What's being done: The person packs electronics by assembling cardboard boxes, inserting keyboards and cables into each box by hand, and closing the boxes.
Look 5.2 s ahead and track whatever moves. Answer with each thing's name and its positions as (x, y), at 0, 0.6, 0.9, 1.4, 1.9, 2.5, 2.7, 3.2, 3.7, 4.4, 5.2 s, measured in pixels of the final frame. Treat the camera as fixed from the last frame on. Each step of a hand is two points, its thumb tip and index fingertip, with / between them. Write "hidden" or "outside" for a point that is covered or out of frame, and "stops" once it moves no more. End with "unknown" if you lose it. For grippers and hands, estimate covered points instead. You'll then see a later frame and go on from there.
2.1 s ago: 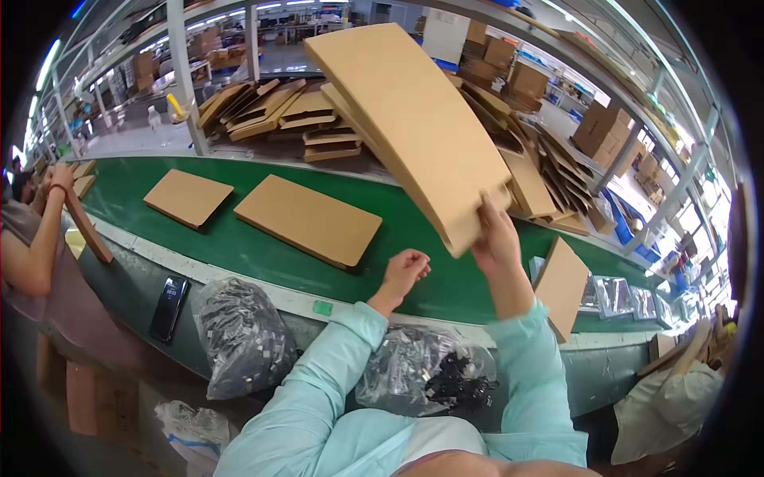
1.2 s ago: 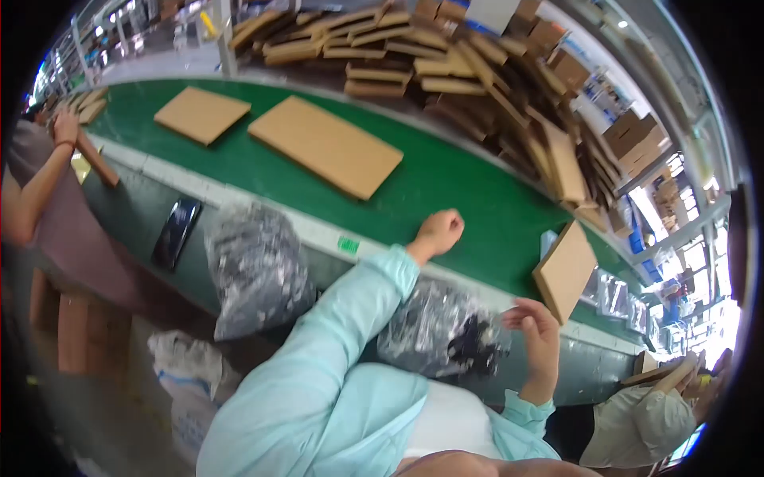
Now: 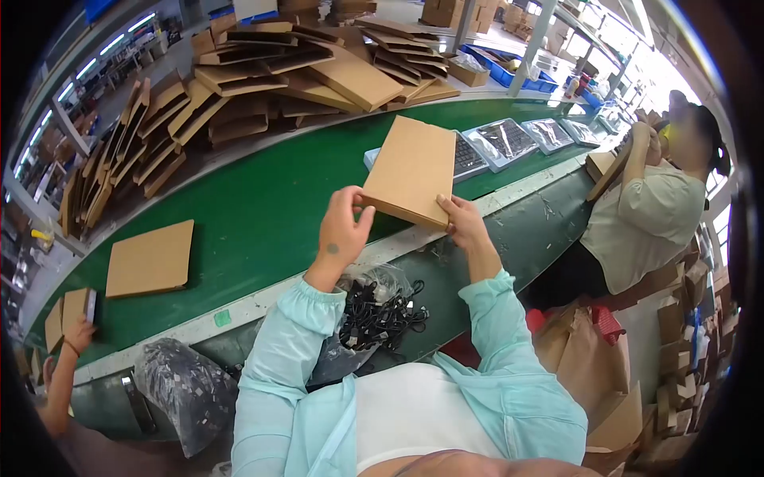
brown cardboard box: (412, 171) (299, 200) (191, 160) (265, 212) (281, 231) (257, 233) (257, 236) (233, 165) (199, 187) (225, 198) (245, 212)
wrapped keyboard in tray: (460, 156) (460, 156) (425, 169) (416, 172) (409, 173) (371, 189) (358, 179) (240, 139) (176, 157) (222, 164) (238, 221)
coiled black cable: hidden (478, 241) (478, 241) (478, 241) (478, 241) (478, 241) (478, 241) (472, 232) (465, 222) (371, 202) (293, 226)
left hand: (371, 209)/(360, 190) (155, 217)/(148, 182) (188, 200)/(174, 209) (325, 186)/(324, 192) (348, 186)/(349, 188) (316, 193)/(319, 195) (319, 183)/(324, 183) (199, 119)/(206, 122) (185, 150)/(160, 148) (225, 166)/(201, 158) (229, 195)/(234, 182)
right hand: (437, 199)/(440, 193) (393, 199)/(393, 160) (408, 200)/(397, 179) (399, 210)/(384, 205) (386, 215)/(381, 199) (431, 180)/(437, 178) (406, 171)/(406, 164) (425, 195)/(419, 165) (463, 227)/(463, 221) (376, 202)/(377, 193) (312, 219)/(300, 209)

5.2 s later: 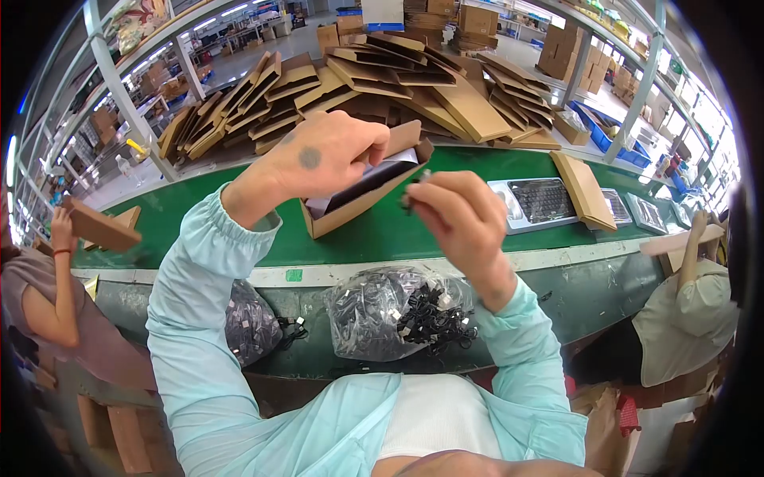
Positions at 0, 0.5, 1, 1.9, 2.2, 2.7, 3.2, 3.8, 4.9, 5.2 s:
brown cardboard box: (362, 185) (345, 189) (325, 187) (257, 207) stops
brown cardboard box: (583, 190) (583, 190) (583, 190) (569, 188) (598, 179) (453, 188) (419, 164) (420, 179) (423, 181) (406, 141)
wrapped keyboard in tray: (370, 179) (343, 193) (337, 166) hidden hidden hidden hidden hidden hidden hidden
coiled black cable: (413, 194) (355, 192) hidden hidden hidden hidden hidden hidden hidden hidden
left hand: (363, 162)/(369, 154) (357, 175)/(361, 163) (335, 151)/(336, 140) (374, 175)/(379, 153) (392, 196)/(398, 158) (426, 191)/(439, 91) (395, 157)/(357, 94) (405, 157)/(352, 105) (390, 153)/(388, 114) (344, 116)/(320, 74)
right hand: (423, 200)/(420, 186) (377, 214)/(368, 193) (370, 212)/(367, 176) (575, 218)/(576, 200) (596, 229)/(603, 206) (510, 219)/(484, 226) (454, 164)/(517, 94) (439, 157)/(471, 103) (455, 163)/(474, 126) (468, 185)/(502, 119)

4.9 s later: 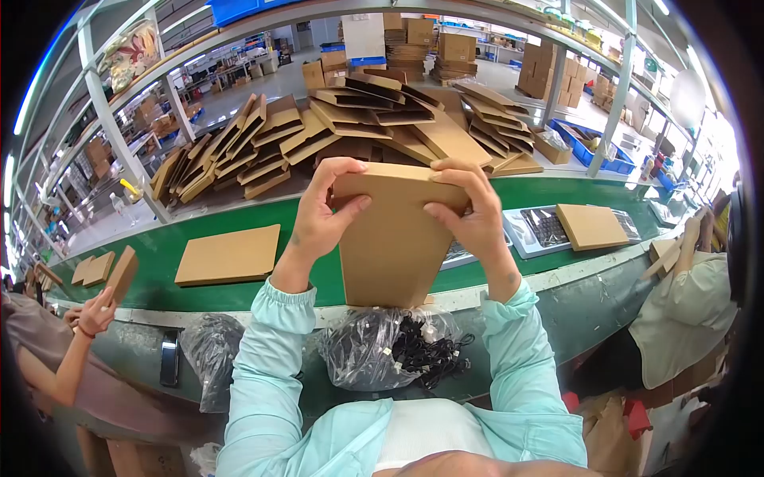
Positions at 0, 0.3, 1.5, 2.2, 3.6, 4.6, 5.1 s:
brown cardboard box: (394, 233) (370, 202) (333, 210) (293, 237) (303, 256) (324, 247) (310, 259)
wrapped keyboard in tray: (460, 250) (460, 250) (460, 250) (412, 238) (411, 234) (421, 231) (324, 189)
left hand: (367, 202)/(363, 165) (321, 170)/(297, 130) (293, 200)/(273, 177) (332, 251)/(330, 264) (342, 259)/(330, 265) (358, 244)/(359, 251) (377, 242)/(380, 224)
right hand: (429, 207)/(444, 170) (443, 227)/(474, 157) (394, 233)/(381, 219) (393, 279)/(380, 257) (384, 275)/(374, 263) (419, 234)/(429, 213) (391, 233)/(399, 219)

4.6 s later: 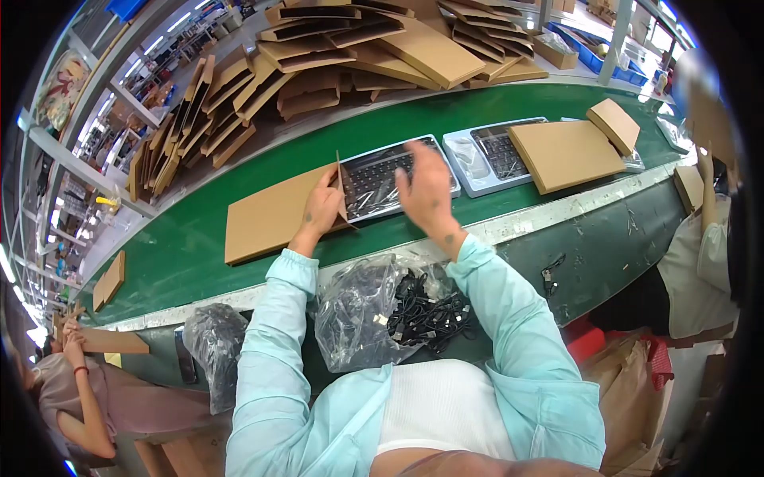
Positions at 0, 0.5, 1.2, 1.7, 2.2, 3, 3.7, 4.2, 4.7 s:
brown cardboard box: (284, 215) (306, 212) (198, 171) (200, 195) (187, 207) (180, 283) (154, 337) (136, 324) (130, 308)
wrapped keyboard in tray: (388, 181) (271, 154) (164, 140) (136, 172) (120, 195) hidden hidden hidden (93, 393)
coiled black cable: (554, 265) (555, 267) (556, 269) (523, 191) (450, 212) (482, 232) (481, 235) (484, 233) (168, 331)
left hand: (336, 191)/(341, 198) (354, 188)/(355, 165) (131, 141)/(134, 130) (146, 179)/(132, 188) (128, 200)/(120, 208) (131, 336)/(130, 333) (157, 401)/(160, 400) (140, 387)/(142, 393) (169, 348)/(158, 321)
right hand: (403, 171)/(410, 143) (366, 175)/(376, 154) (563, 274)/(562, 259) (535, 202)/(535, 183) (467, 221)/(462, 205) (489, 241)/(485, 227) (492, 240)/(489, 229) (495, 240)/(492, 228) (176, 329)/(170, 313)

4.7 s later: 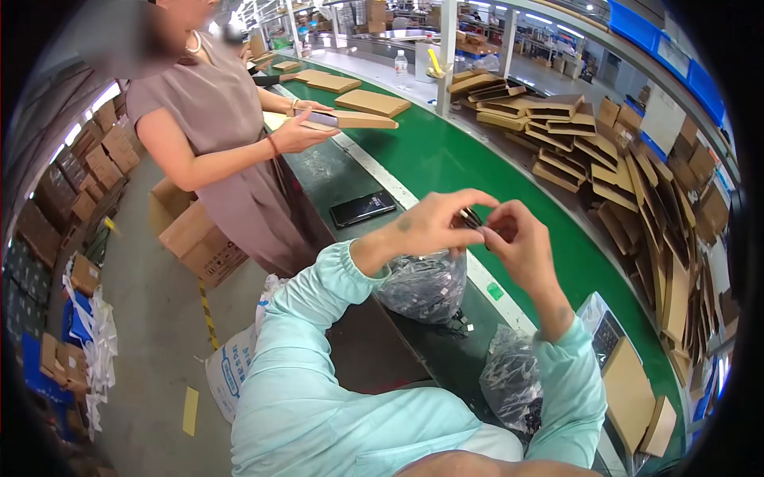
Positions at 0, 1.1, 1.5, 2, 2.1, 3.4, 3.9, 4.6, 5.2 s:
brown cardboard box: (627, 394) (627, 394) (624, 381) (676, 322) (658, 299) (517, 251) (514, 243) (620, 257) (583, 218)
wrapped keyboard in tray: (603, 332) (603, 332) (603, 332) (603, 332) (603, 332) (609, 324) (582, 312) (644, 246) (618, 193)
left hand: (479, 239)/(489, 213) (335, 122)/(327, 116) (481, 133)/(487, 119) (589, 340)/(635, 332) (593, 328)/(630, 327) (560, 276)/(554, 281) (562, 266)/(555, 271) (653, 224)/(668, 213) (614, 158)/(616, 158)
right hand: (483, 233)/(494, 221) (596, 389)/(595, 385) (610, 418)/(634, 395) (679, 339)/(684, 328) (688, 306)/(680, 293) (555, 322)/(565, 305) (605, 322)/(619, 323) (677, 333)/(677, 307) (567, 475)/outside

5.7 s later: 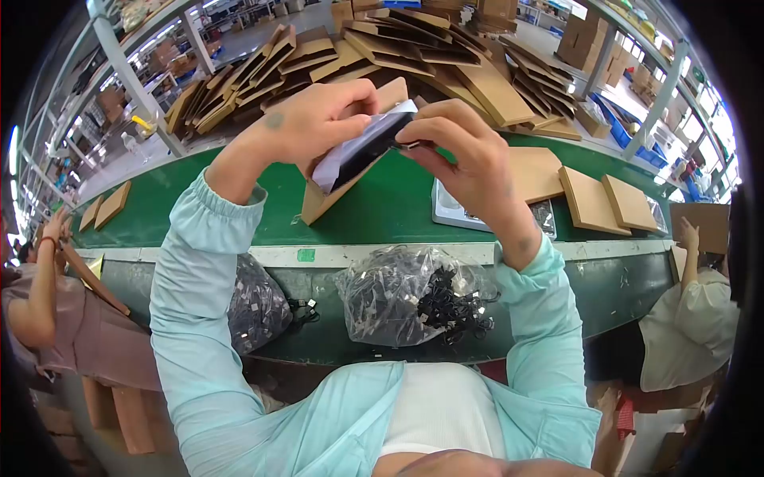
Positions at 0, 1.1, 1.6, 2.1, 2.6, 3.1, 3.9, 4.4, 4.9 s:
brown cardboard box: (349, 155) (335, 155) (290, 172) stops
brown cardboard box: (532, 173) (512, 168) (532, 133) (231, 107) (335, 175) (375, 188) (381, 189) (367, 193) (402, 134)
wrapped keyboard in tray: (483, 209) (483, 209) (483, 209) (458, 203) (482, 205) (501, 206) (487, 213) (461, 200) (405, 126)
left hand: (367, 126)/(366, 117) (384, 152)/(398, 132) (403, 133)/(450, 125) (206, 151)/(199, 147) (391, 170)/(385, 181) (439, 188)/(434, 201) (440, 194)/(427, 204) (434, 184)/(426, 197) (393, 102)/(380, 102)
right hand: (412, 149)/(411, 134) (505, 196)/(498, 171) (636, 154)/(626, 144) (418, 230)/(407, 207) (456, 235)/(446, 221) (463, 229)/(457, 207) (536, 222)/(543, 222) (507, 216)/(506, 221) (463, 274)/(453, 258)

